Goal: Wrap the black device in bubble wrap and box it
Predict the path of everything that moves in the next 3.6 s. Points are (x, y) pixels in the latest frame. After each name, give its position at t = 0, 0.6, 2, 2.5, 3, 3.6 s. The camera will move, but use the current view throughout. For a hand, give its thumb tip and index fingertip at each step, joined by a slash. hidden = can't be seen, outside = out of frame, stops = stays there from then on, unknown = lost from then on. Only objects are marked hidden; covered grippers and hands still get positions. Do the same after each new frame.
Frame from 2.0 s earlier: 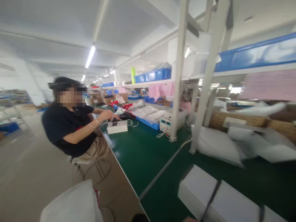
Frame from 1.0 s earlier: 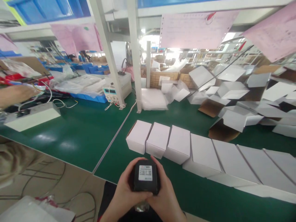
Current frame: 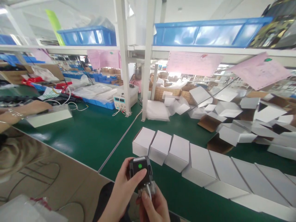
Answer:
black device with metal valve: (142, 172) (143, 169) (137, 175) (132, 193) (124, 183) (125, 182)
left hand: (146, 167)/(139, 162) (140, 162)/(139, 158) (129, 184)/(138, 160) outside/(137, 172) (122, 180)/(124, 165) (132, 177)/(128, 174)
right hand: (143, 189)/(140, 191) (149, 191)/(142, 190) (150, 196)/(142, 194) (154, 179)/(148, 210) (137, 194)/(135, 204) (138, 201)/(142, 213)

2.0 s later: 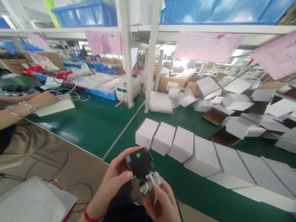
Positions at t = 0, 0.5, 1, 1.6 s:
black device with metal valve: (141, 164) (135, 180) (127, 171) (128, 170)
left hand: (132, 172)/(141, 150) outside/(141, 161) (126, 169)/(127, 154) (135, 165)/(131, 163)
right hand: (154, 184)/(144, 181) (157, 168)/(151, 196) (140, 181)/(138, 189) (141, 187)/(144, 198)

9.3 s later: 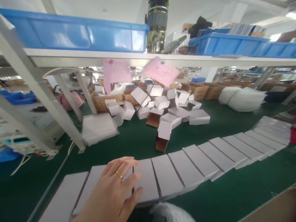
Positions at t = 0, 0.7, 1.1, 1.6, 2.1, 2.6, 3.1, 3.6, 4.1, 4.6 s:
bubble wrap bag: hidden hidden hidden (171, 163) (177, 139) (170, 159) (166, 158) hidden hidden hidden
small white cardboard box: (164, 132) (173, 126) (181, 138) (172, 153) (176, 146) (171, 160) (171, 162) (174, 160) (172, 164) (172, 165)
left hand: (141, 184)/(144, 177) (168, 118)/(171, 122) (158, 128)/(163, 127) (152, 142)/(157, 155) (177, 152)/(186, 142) (186, 188)/(180, 158) (194, 191)/(185, 165) (178, 175)/(181, 157) (165, 172)/(168, 157) (171, 181)/(167, 144)

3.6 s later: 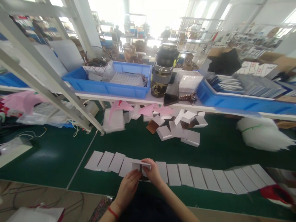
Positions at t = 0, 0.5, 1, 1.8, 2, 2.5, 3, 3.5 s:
small white cardboard box: (142, 170) (139, 171) (141, 170) (141, 170) (142, 169) (143, 170) (139, 171) (106, 165)
left hand: (136, 180)/(142, 173) (130, 178)/(134, 173) (137, 178)/(142, 162) (135, 176)/(141, 162) (134, 175)/(141, 163) (142, 178)/(141, 161) (141, 182)/(132, 163) (105, 178)/(103, 155)
right hand: (144, 168)/(140, 163) (142, 183)/(140, 168) (143, 183)/(141, 161) (144, 184)/(141, 163) (144, 182)/(141, 163) (145, 181)/(143, 163) (137, 194)/(139, 164) (145, 181)/(142, 169)

